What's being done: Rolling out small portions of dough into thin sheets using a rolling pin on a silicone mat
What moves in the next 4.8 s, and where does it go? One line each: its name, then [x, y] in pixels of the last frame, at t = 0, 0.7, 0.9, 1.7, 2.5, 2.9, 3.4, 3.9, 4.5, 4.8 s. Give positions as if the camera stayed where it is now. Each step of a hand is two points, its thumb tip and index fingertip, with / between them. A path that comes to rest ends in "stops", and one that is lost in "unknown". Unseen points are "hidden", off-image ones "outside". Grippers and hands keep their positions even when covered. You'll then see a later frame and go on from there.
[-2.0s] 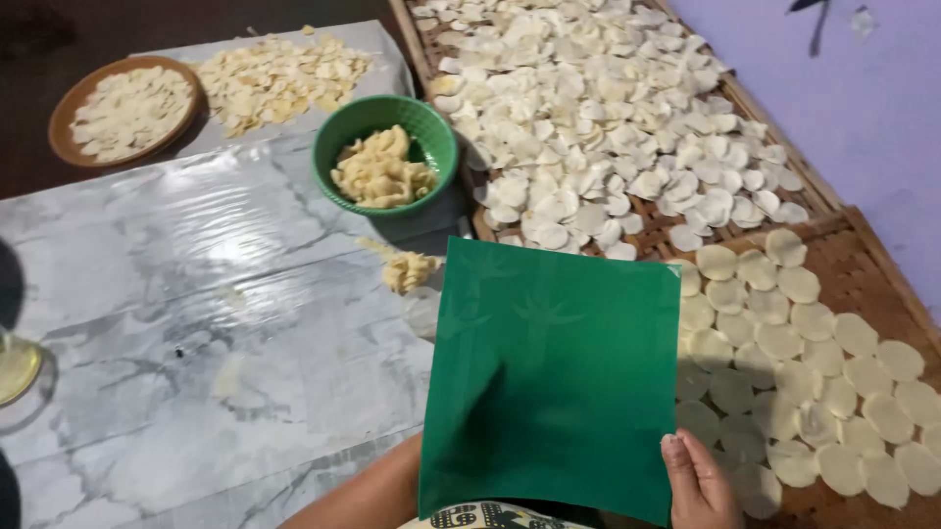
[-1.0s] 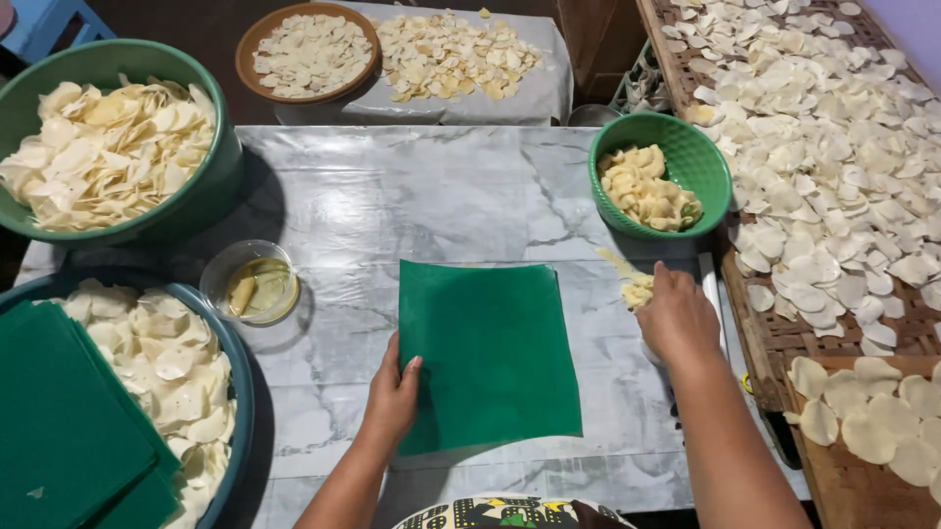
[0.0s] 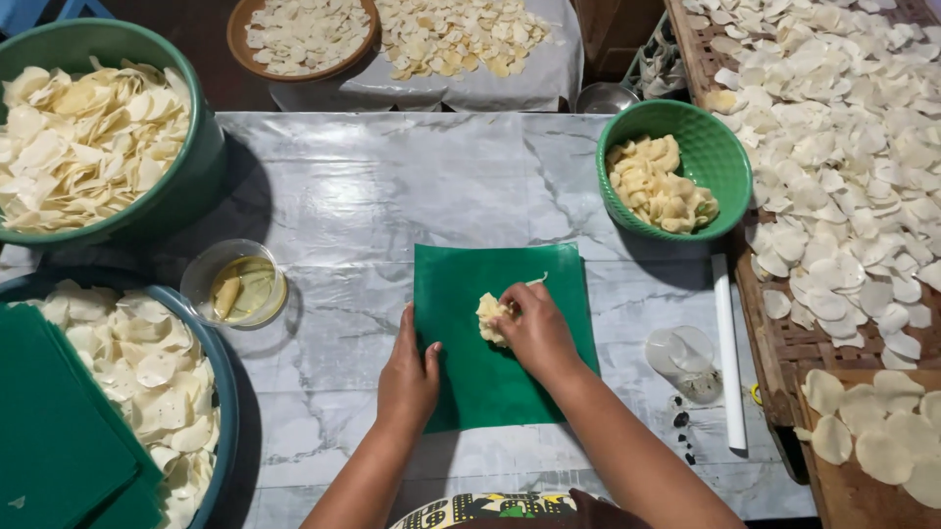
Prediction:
white rolling pin: [728, 351] [731, 348] [758, 345] [518, 299] [512, 311] [510, 320] [511, 321] [508, 325] [512, 324] [509, 335]
left hand: [438, 343]/[408, 303] [428, 345]/[408, 301] [433, 351]/[406, 309] [469, 282]/[464, 253] [462, 280]/[448, 242] [459, 289]/[449, 249] [465, 282]/[449, 238] [469, 293]/[455, 250] [473, 289]/[452, 245] [466, 298]/[447, 255]
right hand: [493, 323]/[504, 305] [726, 389]/[737, 373] [758, 395]/[780, 390] [537, 311]/[522, 290] [531, 282]/[549, 296] [532, 297]/[550, 313] [533, 294]/[552, 317] [533, 302]/[551, 276] [535, 304]/[555, 323] [537, 297]/[551, 313]

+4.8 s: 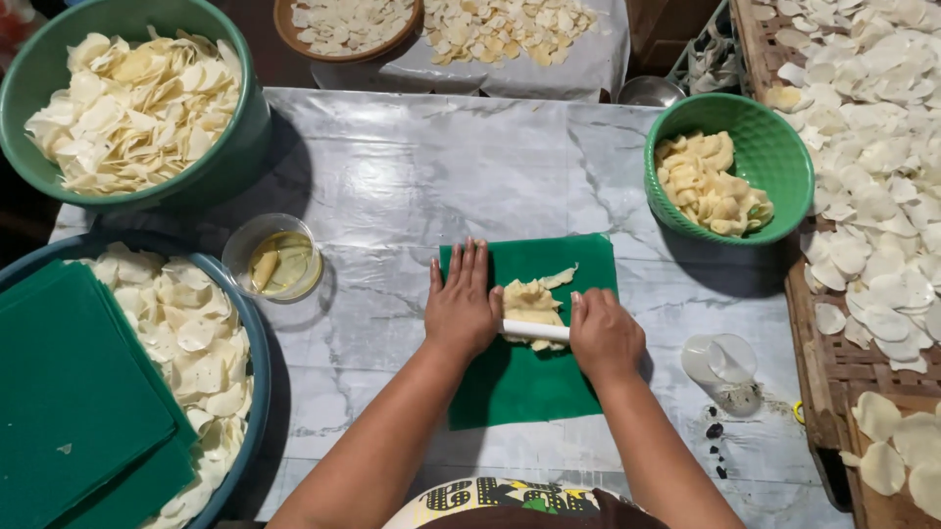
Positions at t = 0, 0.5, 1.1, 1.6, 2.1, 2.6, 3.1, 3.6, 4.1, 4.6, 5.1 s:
white rolling pin: [543, 332] [544, 327] [546, 334] [548, 334] [541, 309] [541, 341] [539, 369] [558, 344] [549, 284] [539, 290] [541, 299]
left hand: [500, 291]/[483, 244] [505, 286]/[484, 239] [503, 309]/[494, 263] [507, 361]/[482, 306] [492, 266]/[473, 224] [491, 332]/[478, 281] [498, 351]/[481, 306] [501, 349]/[491, 309] [504, 267]/[490, 231] [492, 260]/[478, 217] [503, 265]/[487, 226]
right hand: [574, 295]/[588, 312] [573, 306]/[589, 326] [564, 335]/[596, 292] [597, 358]/[581, 333] [556, 277]/[581, 240] [576, 338]/[587, 307] [567, 360]/[585, 316] [601, 361]/[590, 334] [571, 295]/[564, 274] [553, 282]/[577, 244] [554, 292]/[570, 255]

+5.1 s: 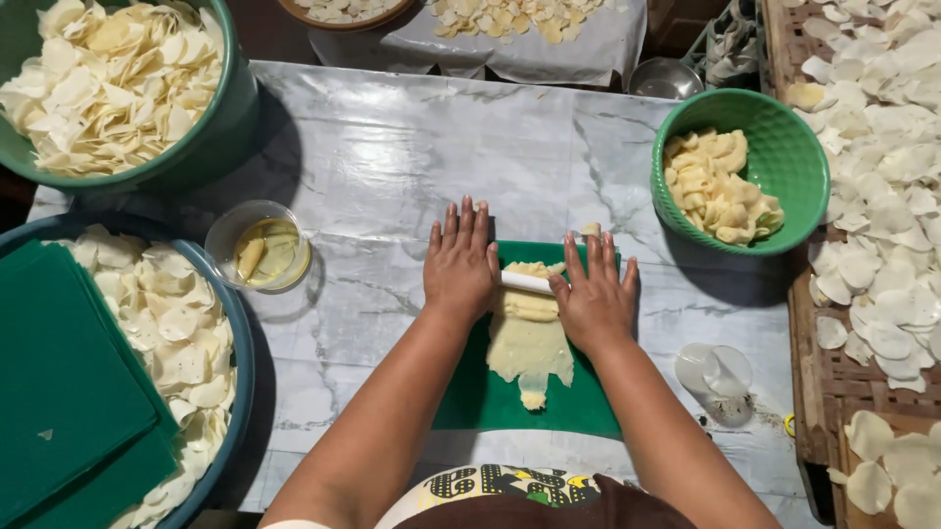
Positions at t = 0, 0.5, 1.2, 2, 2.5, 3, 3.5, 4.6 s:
white rolling pin: [534, 284] [554, 286] [538, 290] [528, 324] [530, 330] [523, 364] [524, 309] [536, 288]
left hand: [496, 247]/[483, 205] [498, 253]/[488, 211] [497, 233]/[483, 190] [483, 289]/[469, 243] [484, 276]/[464, 235] [472, 346]/[460, 302] [480, 243]/[462, 203] [496, 274]/[485, 233]
right hand: [548, 277]/[567, 240] [533, 306]/[537, 304] [575, 254]/[596, 223] [563, 299]/[581, 262] [566, 280]/[587, 248] [556, 361]/[575, 317] [555, 263]/[574, 222] [562, 308]/[575, 262]

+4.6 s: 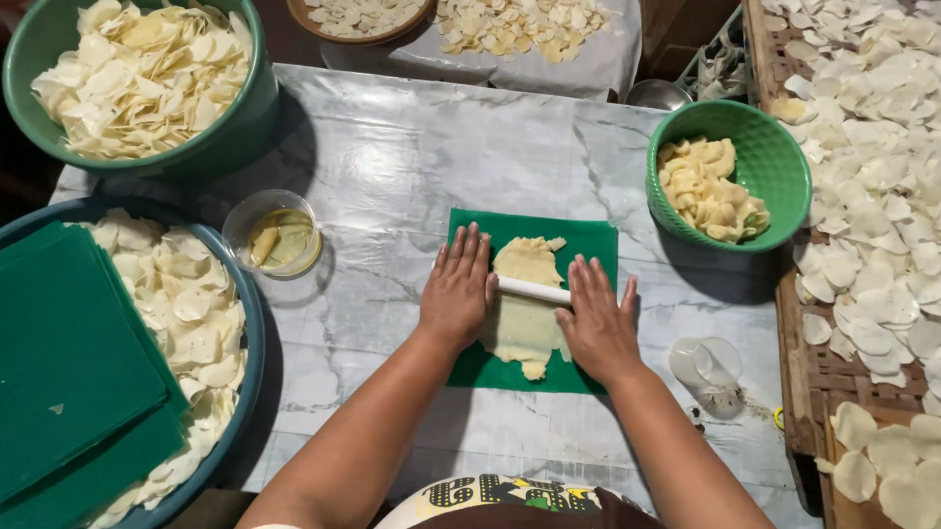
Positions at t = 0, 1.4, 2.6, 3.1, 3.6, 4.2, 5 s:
white rolling pin: [534, 291] [519, 328] [522, 349] [520, 349] [519, 362] [523, 333] [523, 362]
left hand: [496, 276]/[486, 238] [477, 299]/[468, 254] [456, 339]/[478, 321] [481, 341]/[476, 299] [463, 362]/[473, 328] [491, 298]/[484, 259] [484, 346]/[469, 298]
right hand: [558, 310]/[571, 267] [555, 316]/[571, 278] [560, 355]/[562, 326] [557, 354]/[569, 313] [560, 377]/[559, 342] [556, 324]/[557, 293] [548, 369]/[563, 324]

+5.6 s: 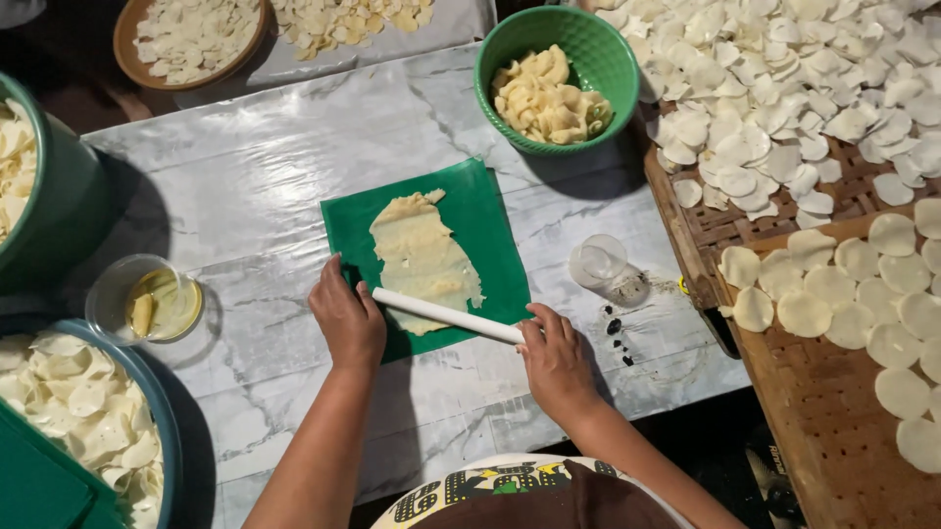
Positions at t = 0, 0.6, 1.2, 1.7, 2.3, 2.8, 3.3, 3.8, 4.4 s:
white rolling pin: [459, 319] [501, 308] [499, 304] [494, 304] [488, 254] [480, 337] [477, 296] [498, 287] [495, 286]
left hand: [361, 285]/[336, 256] [400, 250]/[384, 213] [454, 266]/[451, 218] [455, 267]/[444, 217] [448, 242]/[440, 197] [429, 351]/[381, 291] [394, 342]/[383, 294] [455, 236]/[443, 197] [431, 242]/[423, 194]
right hand: [518, 347]/[522, 330] [560, 346]/[552, 322] [515, 317]/[541, 277] [515, 307]/[536, 266] [500, 267]/[521, 228] [495, 359]/[491, 302] [484, 254]/[495, 208] [507, 267]/[530, 230] [513, 305]/[510, 283]

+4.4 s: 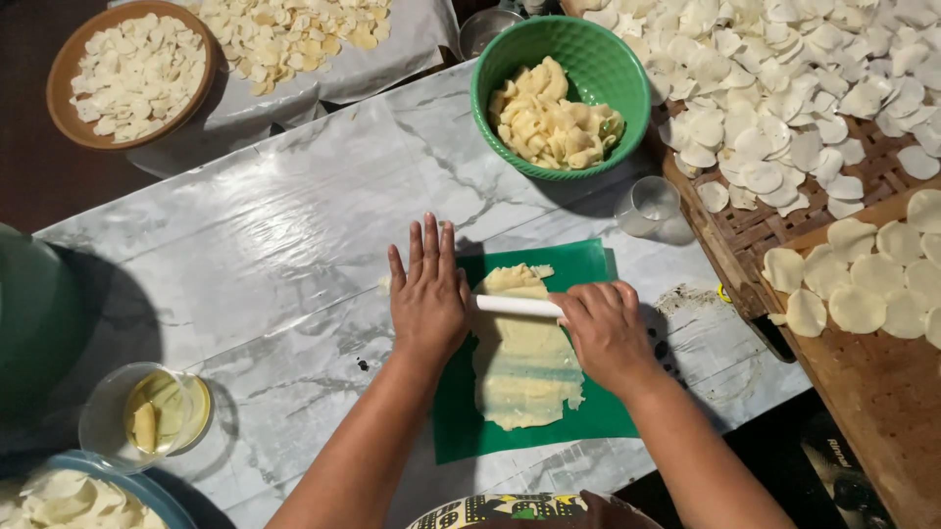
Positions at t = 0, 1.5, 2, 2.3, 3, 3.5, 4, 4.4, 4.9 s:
white rolling pin: [541, 309] [532, 329] [528, 330] [527, 355] [530, 377] [533, 405] [546, 411] [519, 266] [508, 265]
left hand: [465, 274]/[447, 224] [465, 282]/[440, 224] [471, 284]/[447, 236] [467, 340]/[453, 279] [475, 329]/[447, 278] [479, 363]/[457, 310] [466, 411]/[465, 364] [453, 276]/[442, 237] [454, 276]/[439, 232]
right hand: [562, 323]/[554, 300] [564, 278]/[585, 238] [550, 283]/[567, 239] [555, 335]/[565, 288] [558, 330]/[567, 288] [559, 372]/[565, 328] [611, 419]/[586, 387] [557, 274]/[541, 247] [536, 291]/[541, 237]

